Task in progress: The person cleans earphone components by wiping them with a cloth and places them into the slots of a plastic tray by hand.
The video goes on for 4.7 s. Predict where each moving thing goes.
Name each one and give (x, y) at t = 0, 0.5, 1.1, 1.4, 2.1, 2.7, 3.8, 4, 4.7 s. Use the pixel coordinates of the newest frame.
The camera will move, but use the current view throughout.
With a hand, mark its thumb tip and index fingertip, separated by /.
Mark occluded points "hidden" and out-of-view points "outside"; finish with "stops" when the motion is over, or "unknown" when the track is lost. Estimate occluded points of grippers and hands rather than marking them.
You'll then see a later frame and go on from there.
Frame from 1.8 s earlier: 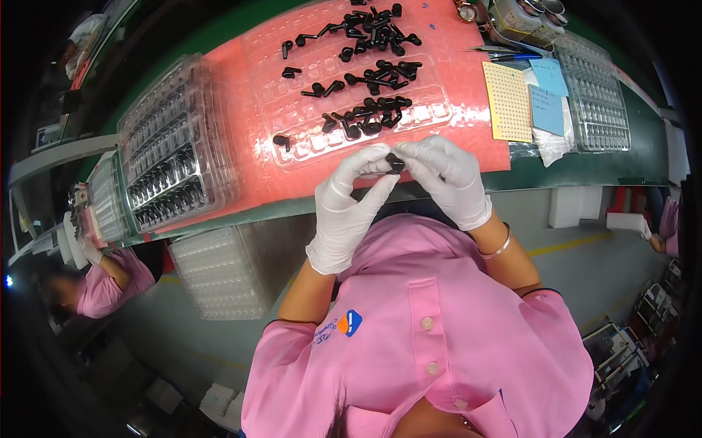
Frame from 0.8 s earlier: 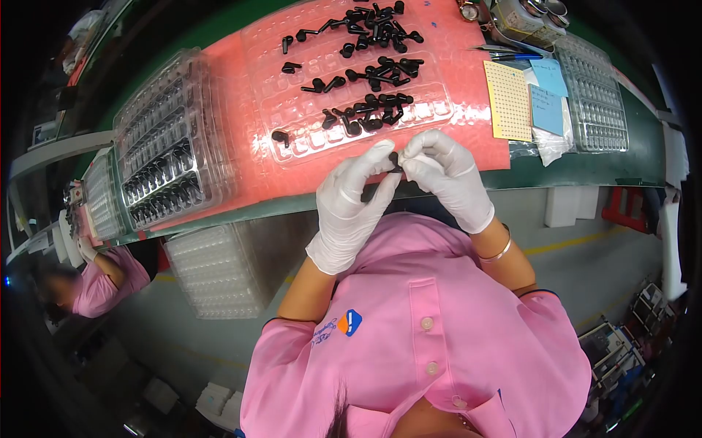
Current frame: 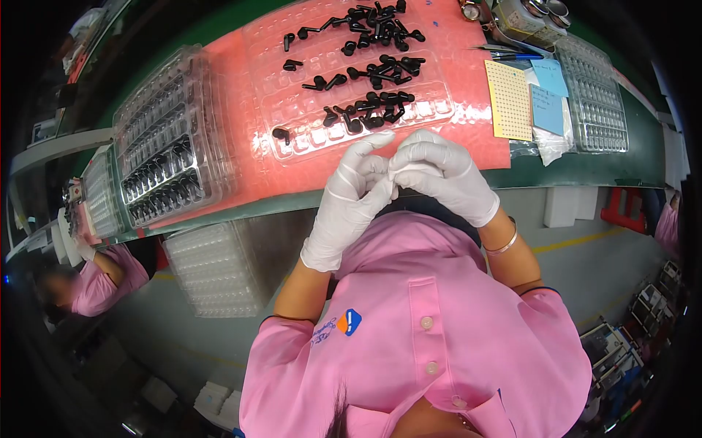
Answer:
black earbud: (395, 162) (393, 164) (367, 164) (163, 162) (185, 145) stops
black earbud: (281, 135) (281, 135) (281, 135) (281, 135) (308, 150) (336, 167) (378, 159) (382, 162) (386, 166)
small white cloth: (406, 173) (407, 158) (396, 153) (407, 145) (407, 145) (504, 39) (414, 145) (395, 160) (404, 153)
left hand: (392, 182)/(384, 135) (384, 171)/(386, 138) (331, 174)/(354, 155) (171, 174)/(157, 165) (275, 149)/(279, 134) (324, 162)/(328, 147) (383, 174)/(374, 149) (389, 175)/(379, 150) (380, 176)/(366, 149)
right hand: (402, 176)/(397, 166) (408, 170)/(400, 159) (401, 163)/(392, 153) (416, 149)/(410, 139) (414, 148)/(406, 136) (509, 49)/(507, 34) (421, 148)/(413, 135) (411, 161)/(404, 145) (407, 162)/(398, 143)

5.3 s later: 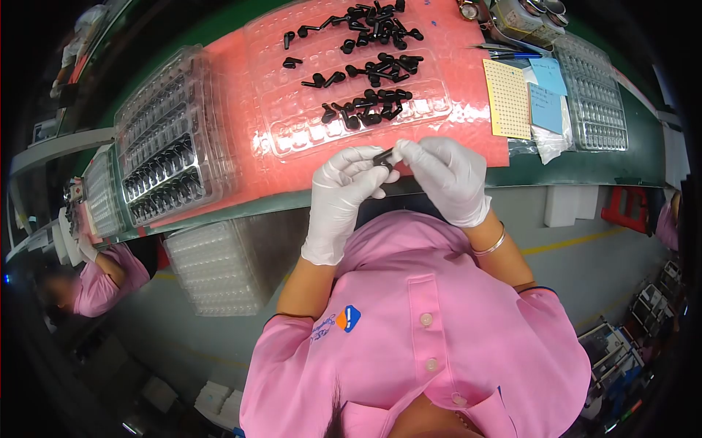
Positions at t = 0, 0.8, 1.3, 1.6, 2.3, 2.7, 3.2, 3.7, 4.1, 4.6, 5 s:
black earbud: (384, 158) (393, 162) (382, 157) (377, 158) (372, 153) (393, 163) (390, 157) (401, 184) (381, 165) (365, 157) (374, 164)
small white cloth: (399, 151) (404, 141) (405, 145) (395, 150) (388, 159) (393, 147) (409, 179) (420, 181) (411, 174) (389, 139) (389, 138)
left hand: (384, 174)/(376, 145) (397, 182)/(381, 135) (375, 160)/(379, 140) (358, 161)/(372, 146) (363, 161)/(361, 139) (388, 180)/(378, 154) (386, 177)/(372, 141) (394, 190)/(386, 144) (371, 169)/(378, 142) (352, 161)/(371, 145) (352, 169)/(377, 151)
right hand: (417, 158)/(402, 142) (414, 152)/(405, 137) (413, 158)/(402, 140) (409, 160)/(395, 147) (397, 165)/(388, 146) (408, 158)/(401, 142) (400, 167)/(396, 159) (404, 168)/(395, 167) (422, 168)/(411, 162) (402, 152)/(394, 143) (409, 151)/(392, 139)

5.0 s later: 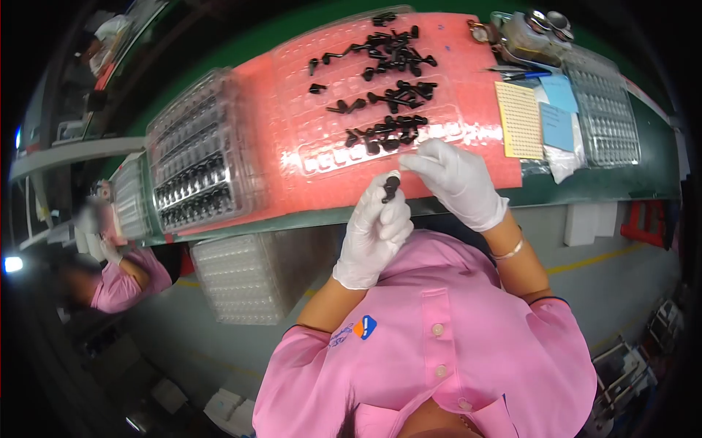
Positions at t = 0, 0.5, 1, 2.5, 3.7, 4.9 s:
black earbud: (391, 187) (204, 159) hidden hidden hidden hidden
black earbud: (339, 106) (339, 106) (339, 106) hidden hidden (395, 178)
small white cloth: (406, 162) (429, 169) (428, 168) (401, 169) (406, 177) (409, 170)
left hand: (371, 191)/(394, 175) (208, 168)/(194, 155) (254, 120)/(248, 106) (400, 178)/(387, 157) (399, 187)/(391, 159) (403, 188)/(400, 157)
right hand: (425, 174)/(408, 164) (441, 169)/(432, 158) (439, 169)/(432, 157) (423, 166)/(411, 151) (428, 179)/(406, 165) (421, 179)/(413, 163)

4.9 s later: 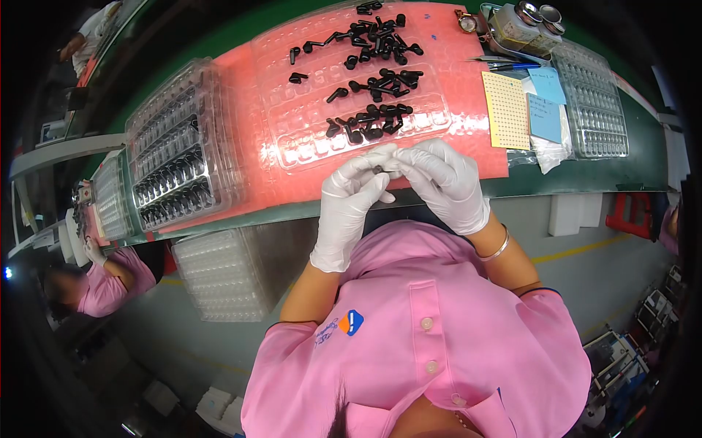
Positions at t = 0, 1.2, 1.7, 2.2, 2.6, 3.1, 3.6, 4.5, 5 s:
black earbud: (378, 169) (392, 173) (408, 171) (391, 161) (403, 170) (400, 173) (396, 169) (387, 161) (390, 163)
small white cloth: (393, 160) (395, 161) (406, 154) (418, 162) (416, 165) (409, 168) (401, 172) (407, 151) (404, 158)
left hand: (387, 179)/(384, 147) (394, 183)/(380, 157) (408, 179)/(390, 148) (394, 180)/(391, 154) (398, 184)/(396, 160) (402, 185)/(399, 154) (395, 183)/(394, 155) (382, 168)/(382, 145) (380, 170)/(385, 156)
right hand: (405, 169)/(397, 152) (406, 183)/(397, 158) (415, 177)/(407, 152) (418, 168)/(418, 147) (416, 173)/(415, 156) (411, 182)/(412, 166) (412, 180)/(402, 164) (415, 167)/(405, 150) (409, 169)/(400, 151)

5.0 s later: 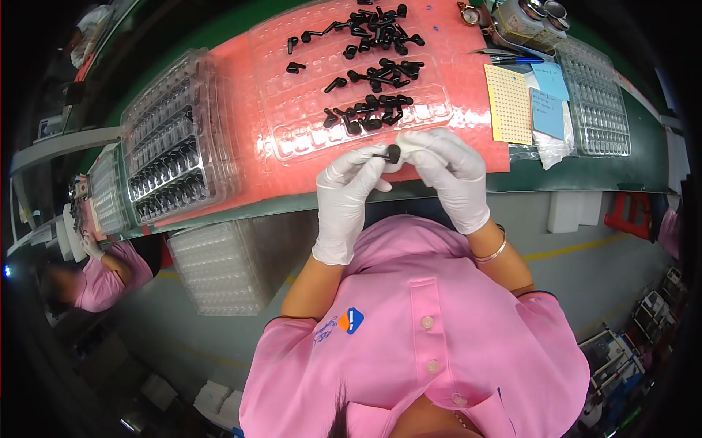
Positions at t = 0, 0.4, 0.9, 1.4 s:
small white cloth: (404, 150) (395, 153) (402, 147) (409, 176)
left hand: (378, 161)/(384, 147) (375, 164)/(372, 143) (394, 183)/(382, 161) (389, 178)/(373, 147)

